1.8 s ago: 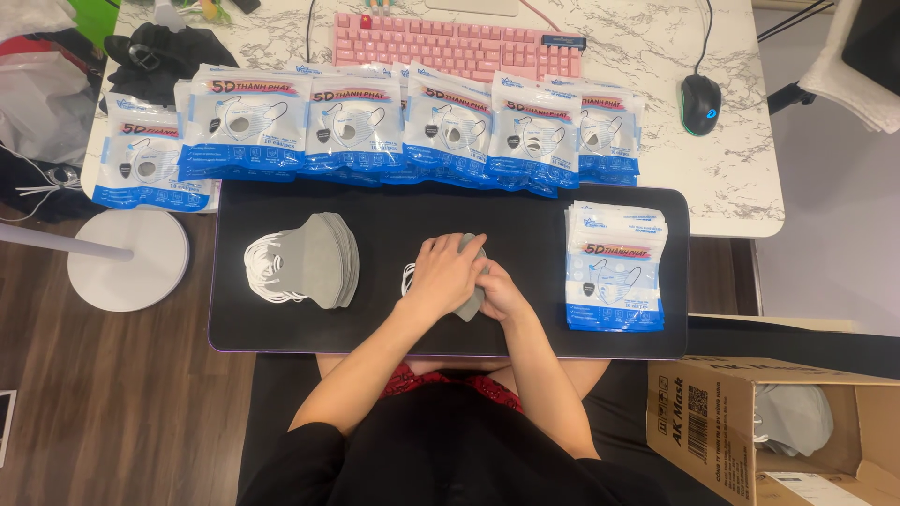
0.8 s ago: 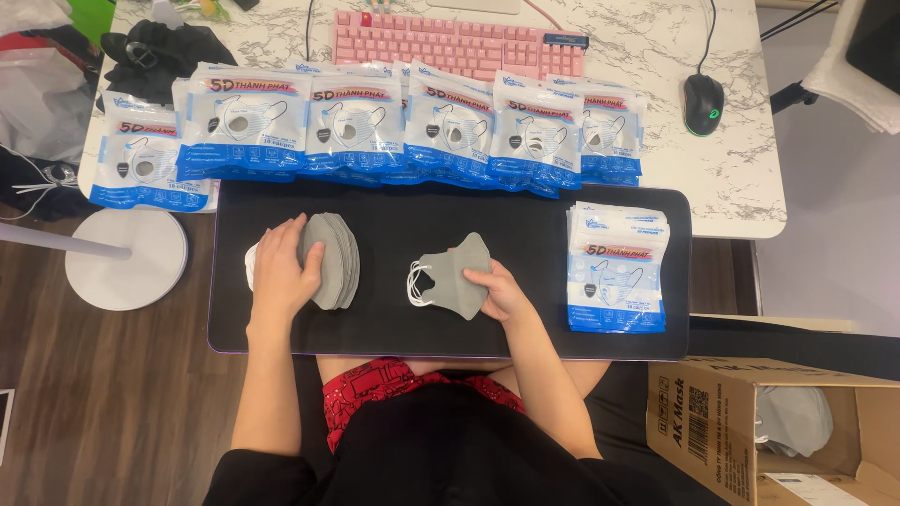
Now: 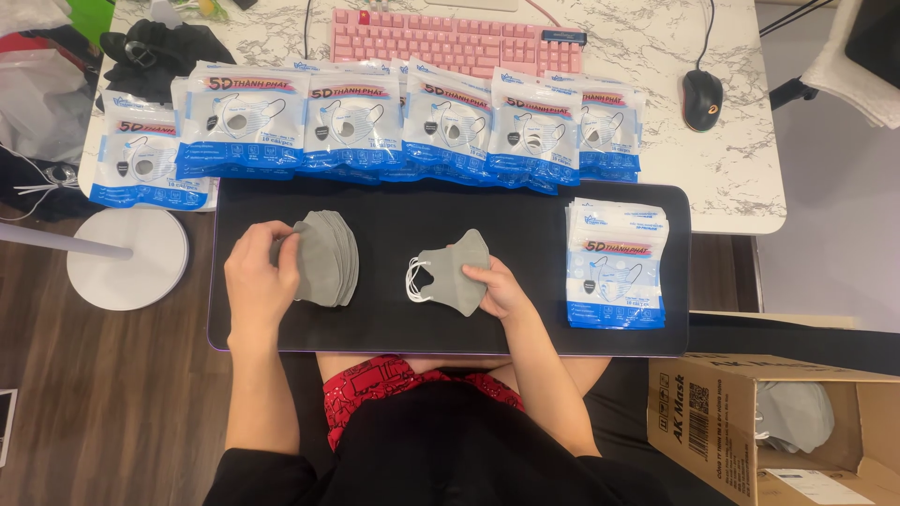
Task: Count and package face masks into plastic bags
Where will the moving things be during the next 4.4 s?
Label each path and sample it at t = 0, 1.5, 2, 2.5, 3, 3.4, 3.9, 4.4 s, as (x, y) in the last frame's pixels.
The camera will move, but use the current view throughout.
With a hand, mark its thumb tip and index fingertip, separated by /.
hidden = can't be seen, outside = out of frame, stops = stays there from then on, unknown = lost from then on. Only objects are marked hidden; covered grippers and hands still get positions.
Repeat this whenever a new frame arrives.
gray face mask: (312, 257) (459, 269) (460, 266) (458, 270) (458, 273) (458, 275) (457, 273) hidden
gray face mask: hidden (311, 258) (311, 258) (311, 258) (311, 258) (311, 258) (309, 255) (454, 264)
left hand: (293, 235)/(292, 235) (444, 235)/(454, 227) (462, 297)/(471, 293) (458, 304)/(460, 299) (405, 274)/(403, 266) (323, 249)/(300, 222) (287, 232)/(279, 232) (458, 295)/(469, 286)
right hand: (462, 267)/(452, 249) (475, 252)/(458, 248) (483, 250)/(464, 250) (473, 253)/(457, 248) (466, 266)/(456, 253) stops

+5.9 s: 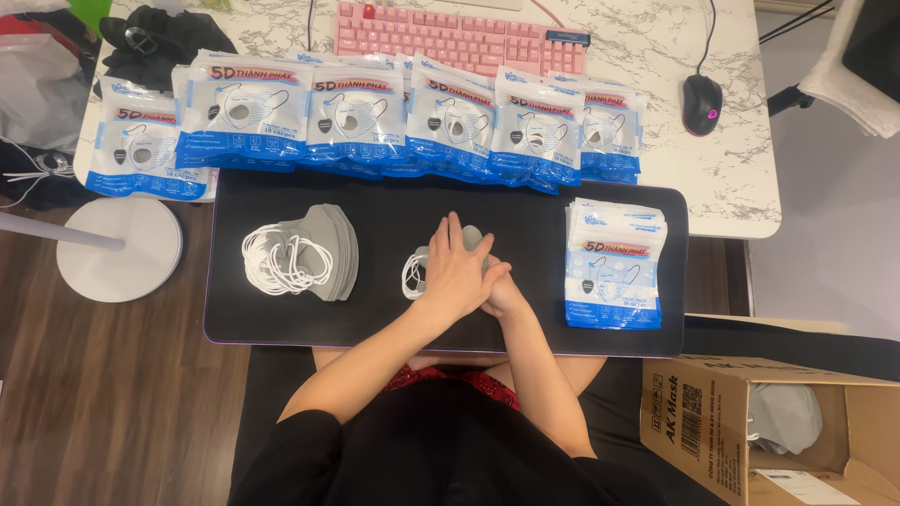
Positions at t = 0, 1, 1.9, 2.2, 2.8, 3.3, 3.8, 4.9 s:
gray face mask: (312, 250) (312, 250) (318, 248) (399, 254) (462, 266) (461, 267) stops
left hand: (509, 264)/(489, 238) (317, 237)/(301, 209) (303, 223)/(296, 220) (395, 225)/(401, 212) (466, 236)/(470, 228) (463, 237)/(466, 229) (444, 257)/(456, 234) (308, 226)/(297, 214)
right hand: (460, 255)/(452, 255) (466, 258)/(455, 246) (467, 259)/(456, 246) (467, 259)/(455, 246) (490, 237)/(462, 236) (466, 259)/(456, 250) (470, 255)/(457, 250) (463, 259)/(452, 249)

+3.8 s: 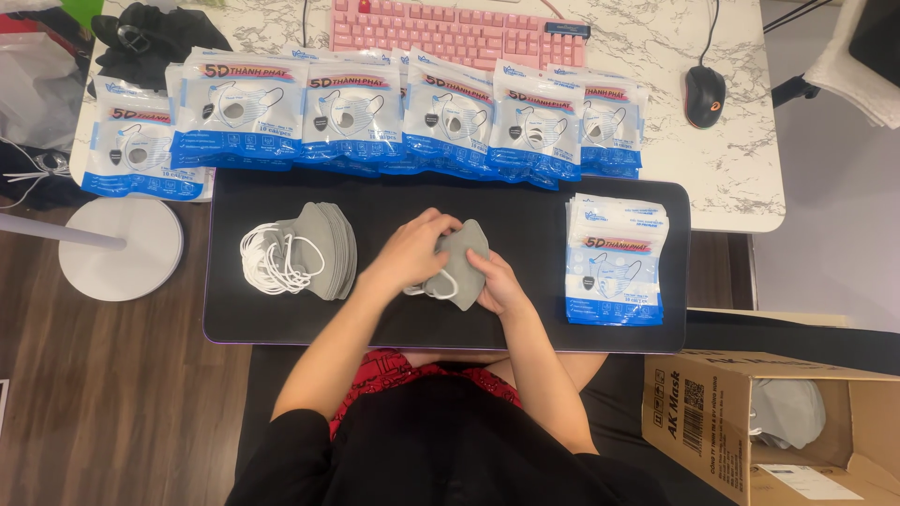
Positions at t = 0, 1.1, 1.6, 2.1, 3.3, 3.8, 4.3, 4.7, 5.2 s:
gray face mask: (309, 249) (309, 249) (309, 249) (311, 248) (460, 264) (456, 266) (454, 262) (459, 260) (458, 256)
left hand: (442, 254)/(454, 231) (303, 224)/(293, 212) (319, 231)/(300, 206) (286, 223)/(285, 219) (461, 233)/(465, 226) (432, 259)/(449, 238) (388, 261)/(401, 257) (443, 257)/(429, 231) (469, 276)/(467, 270)

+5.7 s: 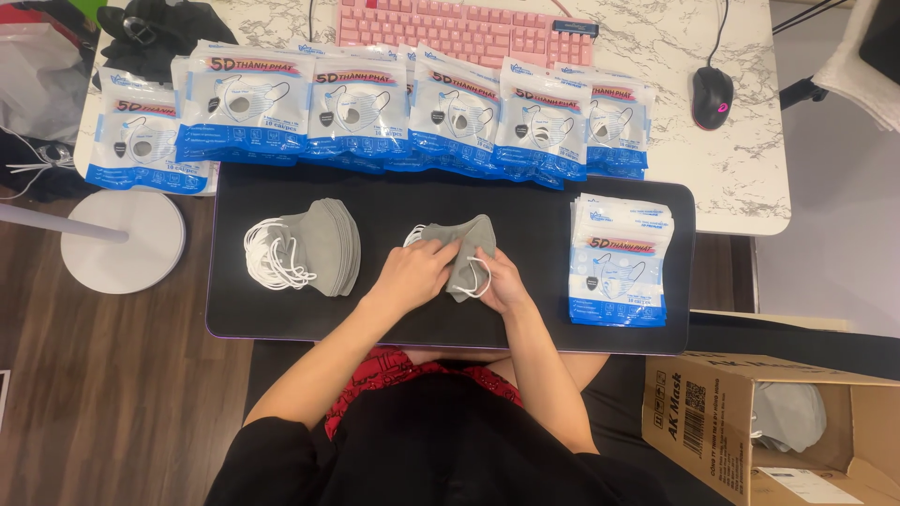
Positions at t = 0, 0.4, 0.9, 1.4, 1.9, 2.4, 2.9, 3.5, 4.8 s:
gray face mask: (311, 246) (311, 246) (311, 246) (311, 246) (311, 246) (311, 246) (311, 246) (317, 245) (468, 257)
left hand: (448, 269)/(459, 247) (436, 257)/(428, 255) (487, 295)/(497, 266) (415, 253)/(427, 239) (287, 227)/(293, 209) (314, 227)/(307, 204) (309, 223)/(298, 211) (301, 223)/(294, 223) (467, 236)/(466, 224)
right hand: (478, 251)/(468, 247) (480, 246)/(466, 238) (484, 252)/(474, 251) (478, 245)/(463, 237) (479, 250)/(471, 242) (480, 248)/(467, 218) (481, 246)/(465, 224) (475, 247)/(463, 226) (481, 241)/(464, 234)

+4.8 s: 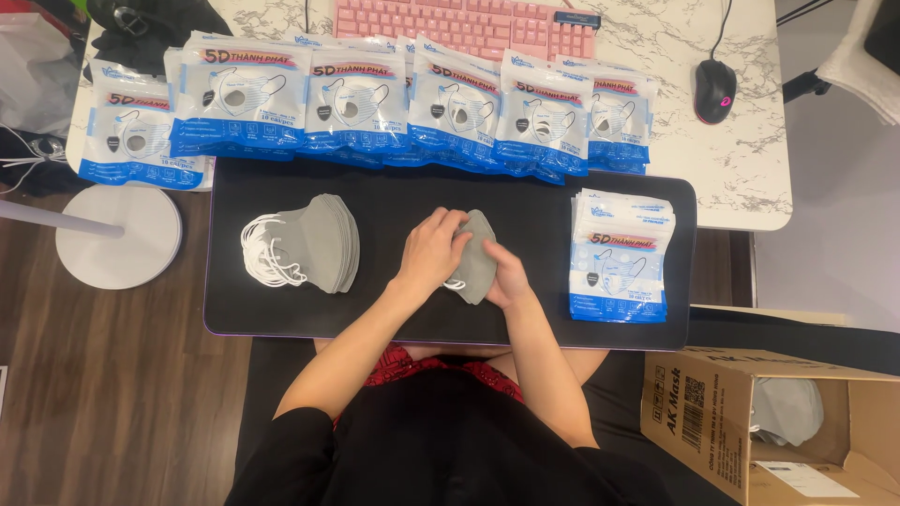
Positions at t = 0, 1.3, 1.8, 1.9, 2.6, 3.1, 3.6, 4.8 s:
gray face mask: (309, 243) (309, 243) (309, 243) (309, 243) (342, 246) (470, 260) (469, 259) (461, 261)
left hand: (467, 234)/(466, 222) (357, 215)/(362, 190) (317, 224)/(306, 205) (319, 222)/(305, 203) (319, 229)/(318, 218) (464, 235)/(471, 223) (461, 231)/(468, 220) (315, 222)/(310, 207)

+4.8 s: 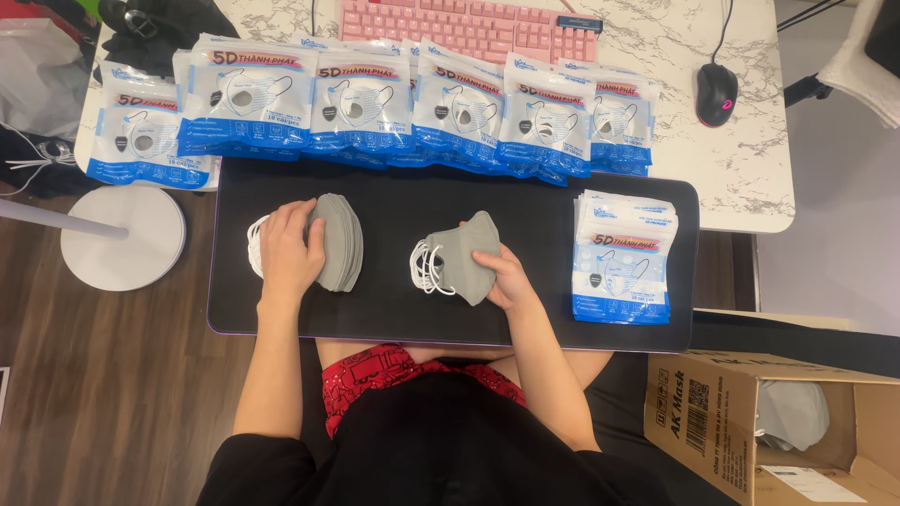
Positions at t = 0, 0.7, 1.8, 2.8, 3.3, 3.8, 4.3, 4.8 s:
gray face mask: (325, 243) (322, 242) (472, 256) (468, 256) (467, 255) (465, 256) (464, 256) hidden
gray face mask: hidden hidden (323, 239) (323, 239) (323, 239) (323, 239) (321, 241) (432, 251)
left hand: (318, 218)/(314, 204) (310, 222)/(303, 225) (467, 229)/(471, 218) (417, 248)/(432, 219) (323, 216)/(322, 200) (312, 222)/(311, 202) (307, 221)/(299, 222) (422, 241)/(424, 218)
right hand: (471, 247)/(463, 229) (470, 247)/(465, 230) (493, 234)/(470, 227) (473, 248)/(468, 228) stops

